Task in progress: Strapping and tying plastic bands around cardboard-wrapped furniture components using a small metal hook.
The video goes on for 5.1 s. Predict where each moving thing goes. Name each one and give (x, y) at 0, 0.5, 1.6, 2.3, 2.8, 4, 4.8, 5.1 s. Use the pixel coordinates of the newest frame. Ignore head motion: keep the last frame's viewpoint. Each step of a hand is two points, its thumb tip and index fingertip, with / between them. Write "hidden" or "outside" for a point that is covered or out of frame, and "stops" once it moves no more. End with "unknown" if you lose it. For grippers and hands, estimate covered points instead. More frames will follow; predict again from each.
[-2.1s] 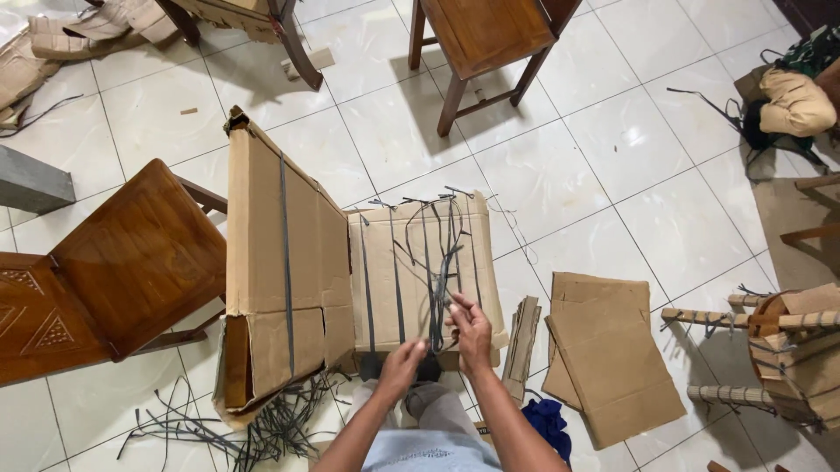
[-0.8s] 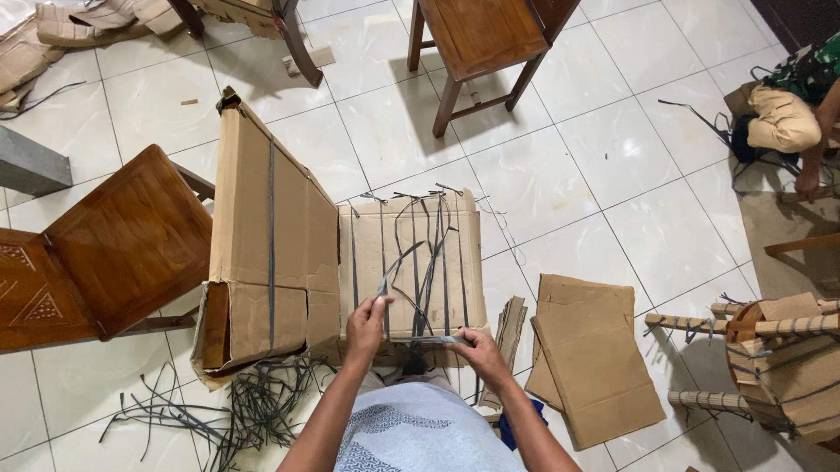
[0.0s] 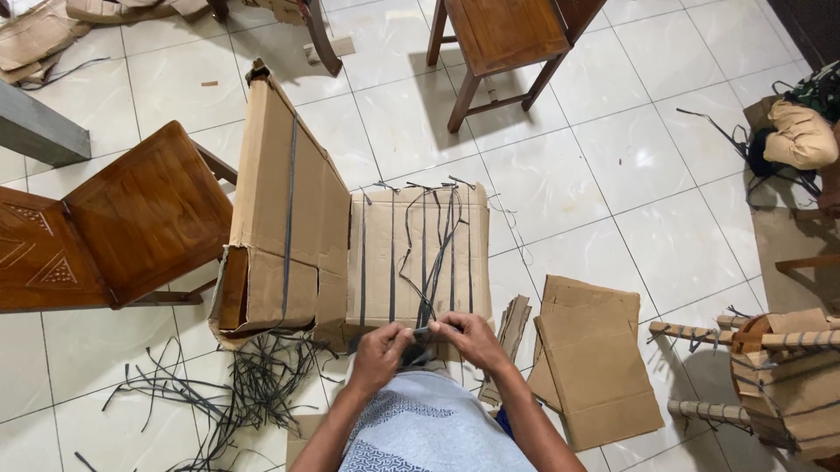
single dark plastic strap: (420, 330) (397, 326) (389, 339) (324, 272) (284, 146) (340, 159) (352, 178) (353, 201)
left hand: (407, 331)/(411, 342) (373, 333)/(360, 310) (346, 365)/(352, 372) (277, 283)/(279, 285) (240, 143)/(247, 153) (313, 158)/(317, 162) (305, 203)/(311, 207) (297, 246)/(303, 249)
right hand: (432, 326)/(434, 338) (444, 324)/(450, 337) (443, 310)/(445, 322) (370, 293)/(364, 279) (343, 179)/(330, 179) (339, 154)/(341, 164) (365, 206)/(357, 210) (364, 243)/(357, 245)

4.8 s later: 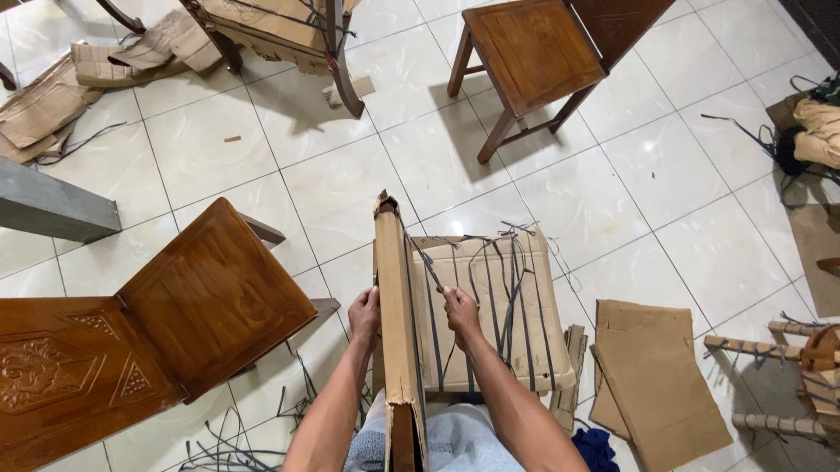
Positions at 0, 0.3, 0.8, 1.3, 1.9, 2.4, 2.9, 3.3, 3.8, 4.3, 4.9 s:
single dark plastic strap: (423, 257) (427, 280) (436, 305) (454, 322) (461, 353) (458, 365) (448, 366) stops
left hand: (377, 289)/(380, 290) (374, 334)/(379, 334) (379, 386)/(383, 381) (395, 415)/(401, 409) (426, 431)/(428, 429) (433, 431)/(435, 429) (441, 430)/(438, 431) (446, 435)/(440, 438) (443, 434)/(437, 434) stops
right hand: (447, 289)/(437, 293) (453, 329)/(444, 330) (466, 362)/(456, 363) (479, 380)/(472, 382) (483, 422)/(476, 421) (478, 450)/(475, 450) (466, 459)/(460, 461) (456, 457)/(452, 456) (448, 469)/(452, 454) (455, 453)/(453, 449) (458, 451)/(457, 449)

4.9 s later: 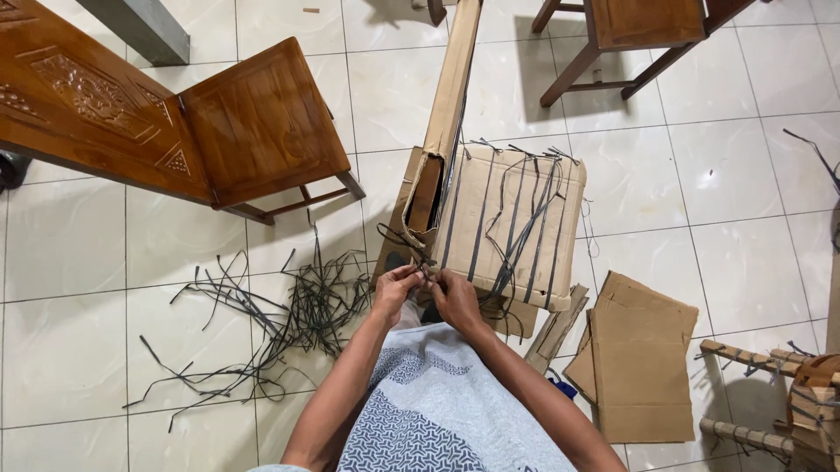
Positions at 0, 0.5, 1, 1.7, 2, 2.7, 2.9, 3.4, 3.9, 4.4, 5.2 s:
left hand: (423, 276)/(420, 267) (423, 275)/(421, 271) (413, 271)/(414, 268) (418, 276)/(419, 273) (419, 276)/(419, 274) (415, 281)/(416, 277) (413, 278)/(413, 280) (406, 266)/(410, 273) (412, 268)/(413, 268) (415, 271)/(414, 270) (420, 283)/(418, 269)
right hand: (433, 282)/(433, 283) (431, 283)/(432, 285) (439, 278)/(441, 280) (429, 292)/(432, 290) (426, 289)/(428, 287) (422, 277)/(416, 272) (421, 278)/(418, 274) (420, 275)/(422, 275) (422, 275)/(422, 275) (422, 274)/(424, 270) (428, 278)/(425, 277)

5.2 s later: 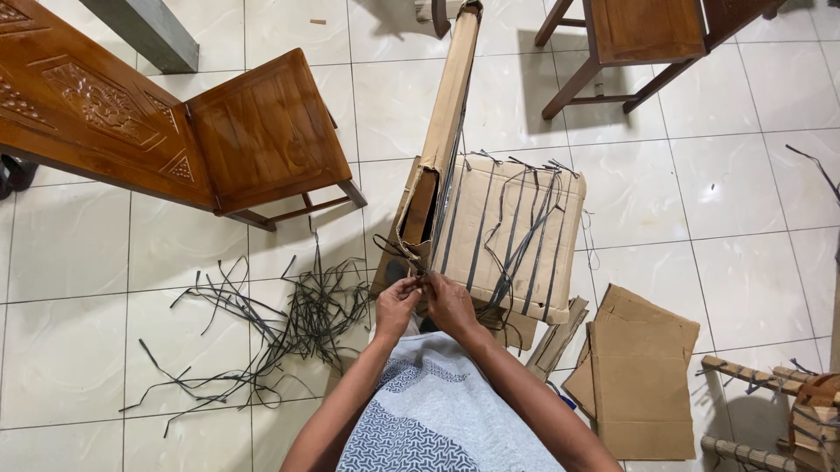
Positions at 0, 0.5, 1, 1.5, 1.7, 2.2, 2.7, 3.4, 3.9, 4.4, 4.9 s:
left hand: (421, 292)/(419, 278) (420, 291)/(418, 284) (417, 291)/(417, 290) (419, 290)/(415, 287) (419, 290)/(415, 287) (413, 286)/(411, 275) (400, 272)/(398, 272) (403, 280)/(403, 275) (406, 277)/(414, 280) (411, 278)/(406, 281) (409, 271)/(401, 273)
right hand: (429, 287)/(426, 286) (428, 288)/(424, 285) (428, 285)/(426, 286) (435, 290)/(436, 291) (435, 293)/(437, 292) (429, 292)/(439, 294) (443, 271)/(451, 270) (437, 275)/(433, 272) (427, 286)/(430, 284) (436, 272)/(434, 267) (441, 271)/(434, 278)

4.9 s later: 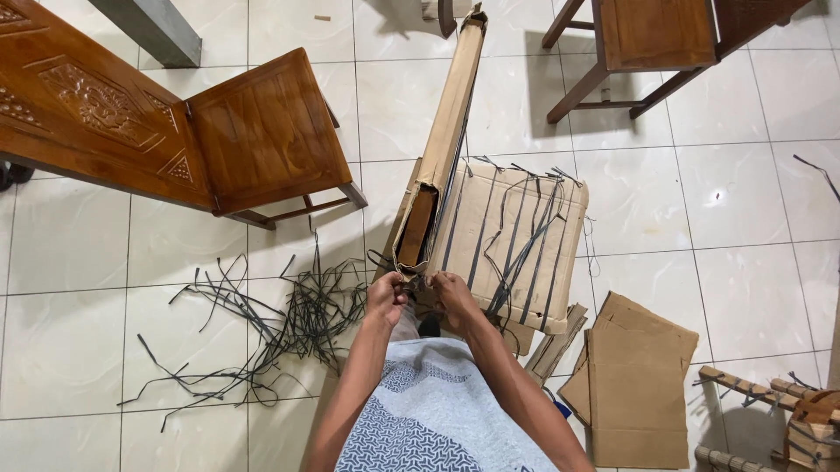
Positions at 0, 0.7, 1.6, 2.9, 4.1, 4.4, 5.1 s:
left hand: (402, 278)/(394, 280) (398, 274)/(395, 274) (401, 302)/(409, 304) (422, 297)/(423, 291) (416, 289)/(417, 285) stops

